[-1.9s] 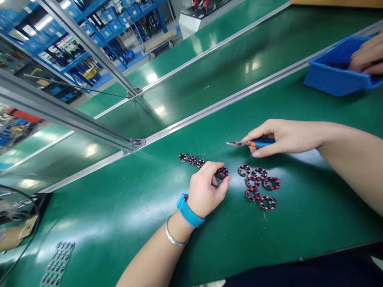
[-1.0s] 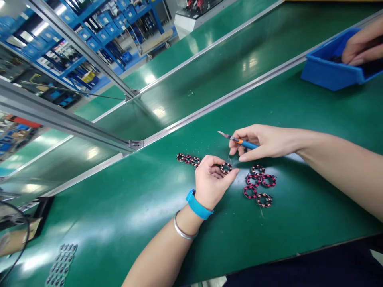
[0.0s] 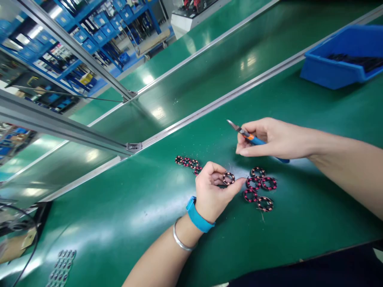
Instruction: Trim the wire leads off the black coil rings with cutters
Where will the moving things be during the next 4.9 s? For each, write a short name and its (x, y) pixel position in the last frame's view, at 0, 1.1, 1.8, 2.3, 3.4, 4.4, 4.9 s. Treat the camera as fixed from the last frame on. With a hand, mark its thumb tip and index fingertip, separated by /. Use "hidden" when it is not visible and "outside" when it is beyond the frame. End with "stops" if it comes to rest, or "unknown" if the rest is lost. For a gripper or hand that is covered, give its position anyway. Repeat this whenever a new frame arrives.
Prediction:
blue and orange wire cutters: (249, 136) (255, 160) (254, 166) (253, 158) (248, 163) (253, 156) (239, 151)
left hand: (248, 180)/(226, 176) (249, 185)/(233, 176) (248, 186)/(235, 173) (247, 187)/(235, 174) (250, 186)/(234, 175) (250, 187)/(231, 178) (247, 182)/(222, 178)
right hand: (236, 156)/(243, 147) (260, 176)/(265, 173) (260, 178)/(264, 176) (254, 170)/(262, 169) (250, 173)/(256, 175) (246, 167)/(251, 165) (231, 164)/(237, 161)

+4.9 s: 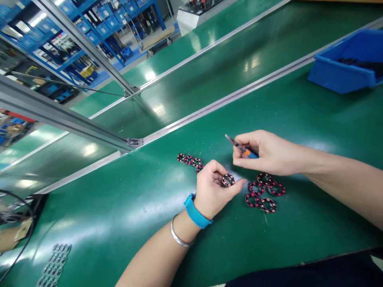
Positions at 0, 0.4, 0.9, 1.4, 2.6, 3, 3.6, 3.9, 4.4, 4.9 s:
blue and orange wire cutters: (245, 151) (249, 157) (253, 165) (254, 165) (257, 161) (255, 165) (255, 144) (258, 142) (255, 154) (239, 158)
black coil ring with copper windings: (227, 180) (226, 180) (226, 183) (226, 183) (227, 184) (227, 184) (206, 162) (201, 159) stops
black coil ring with red windings: (253, 199) (253, 199) (253, 199) (253, 199) (253, 199) (253, 199) (253, 199) (250, 202) (228, 170) (224, 171)
left hand: (251, 182)/(225, 178) (250, 182)/(228, 177) (250, 185)/(232, 178) (249, 185)/(234, 177) (250, 188)/(236, 176) (251, 187)/(236, 176) (213, 162)/(212, 152) (251, 212)/(255, 197) (242, 177)/(221, 170) (232, 173)/(222, 168)

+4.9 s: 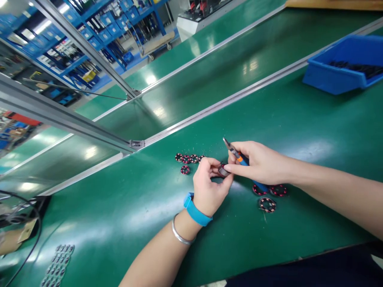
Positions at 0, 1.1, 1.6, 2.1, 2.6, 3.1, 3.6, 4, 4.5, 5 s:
blue and orange wire cutters: (238, 157) (255, 143) (252, 147) (248, 149) (248, 151) (253, 144) (259, 134) (259, 155) (257, 162) (257, 165)
black coil ring with red windings: (224, 170) (223, 171) (225, 173) (224, 172) (225, 170) (229, 172) (232, 176) (229, 176) stops
left hand: (231, 172)/(222, 167) (231, 169)/(223, 172) (230, 170)/(226, 174) (233, 170)/(223, 174) (235, 171)/(223, 172) (241, 178)/(225, 167) (245, 183)/(228, 166) (251, 184)/(231, 168) (250, 182)/(230, 171) (248, 182)/(230, 170)
right hand: (226, 167)/(235, 164) (235, 160)/(245, 155) (233, 163)/(244, 155) (231, 164)/(241, 156) (232, 166)/(244, 156) (235, 159)/(248, 151) (240, 148)/(251, 142) (250, 171)/(253, 171) (253, 175)/(252, 176) (254, 178)/(257, 177)

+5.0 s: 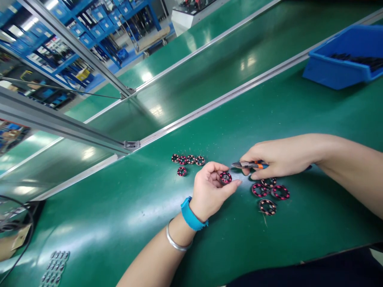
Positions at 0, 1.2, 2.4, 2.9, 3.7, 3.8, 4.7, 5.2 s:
blue and orange wire cutters: (256, 166) (256, 165) (253, 143) (265, 117) (247, 146) (255, 138) (259, 141) (255, 143)
black coil ring with red windings: (225, 178) (226, 178) (219, 171) (206, 163) stops
black coil ring with red windings: (260, 190) (260, 190) (260, 190) (256, 189) (227, 174) (226, 175) (234, 179) (229, 177)
left hand: (247, 184)/(228, 171) (246, 184)/(229, 172) (223, 174)/(225, 159) (256, 194)/(256, 174) (241, 177)/(220, 167) (240, 178)/(218, 164) (247, 184)/(223, 158) (242, 181)/(216, 156)
right hand: (253, 179)/(256, 178) (249, 177)/(259, 177) (243, 155)/(242, 154) (244, 119)/(247, 117) (231, 156)/(242, 156) (231, 156)/(244, 154) (234, 160)/(253, 152) (233, 160)/(247, 154)

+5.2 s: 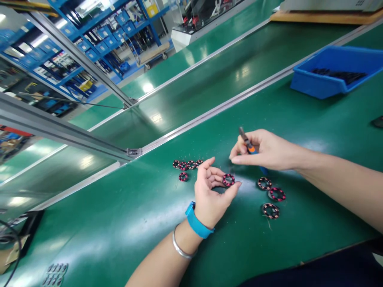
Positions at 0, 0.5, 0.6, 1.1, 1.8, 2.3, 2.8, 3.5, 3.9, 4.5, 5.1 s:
blue and orange wire cutters: (250, 147) (238, 158) (247, 147) (258, 166) (252, 171) (251, 171) (251, 171) (254, 153) (255, 149) (259, 158) (254, 146)
black coil ring with red windings: (228, 180) (233, 183) (231, 182) (232, 182) (231, 181) (231, 181) (232, 181) (229, 180) (210, 170) stops
black coil ring with copper windings: (264, 183) (264, 183) (264, 183) (264, 183) (264, 183) (264, 183) (264, 183) (264, 183) (264, 183) (238, 175) (236, 177)
left hand: (241, 183)/(216, 161) (244, 186)/(215, 158) (243, 186)/(216, 159) (248, 189)/(229, 173) (245, 187)/(228, 171) (245, 187)/(228, 172) (247, 187)/(230, 172) (237, 183)/(226, 168) (247, 192)/(247, 166) (250, 181)/(222, 159) (244, 184)/(226, 159)
right hand: (231, 164)/(244, 158) (228, 167)/(235, 166) (230, 160)/(243, 157) (248, 175)/(260, 174) (247, 176)/(259, 178) (245, 177)/(257, 179) (242, 176)/(255, 181) (244, 162)/(253, 164) (246, 157)/(253, 158) (249, 173)/(247, 170) (237, 158)/(247, 159)

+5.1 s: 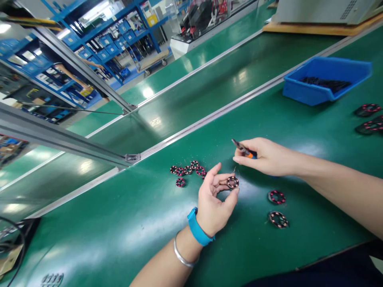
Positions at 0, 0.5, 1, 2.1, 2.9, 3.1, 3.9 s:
blue and orange wire cutters: (248, 153) (253, 161) (253, 164) (262, 169) (263, 180) (262, 180) (254, 159)
black coil ring with copper windings: (232, 183) (240, 188) (242, 188) (235, 189) (236, 195) stops
left hand: (239, 190)/(222, 164) (245, 198)/(226, 164) (247, 200)/(226, 164) (250, 203)/(237, 179) (246, 209)/(244, 187) (247, 209)/(245, 187) (248, 207)/(243, 185)
right hand: (232, 165)/(243, 165) (237, 174)/(244, 173) (236, 177)/(243, 176) (251, 180)/(265, 181) (257, 192)/(267, 196) (256, 190)/(270, 195) (242, 172)/(255, 175)

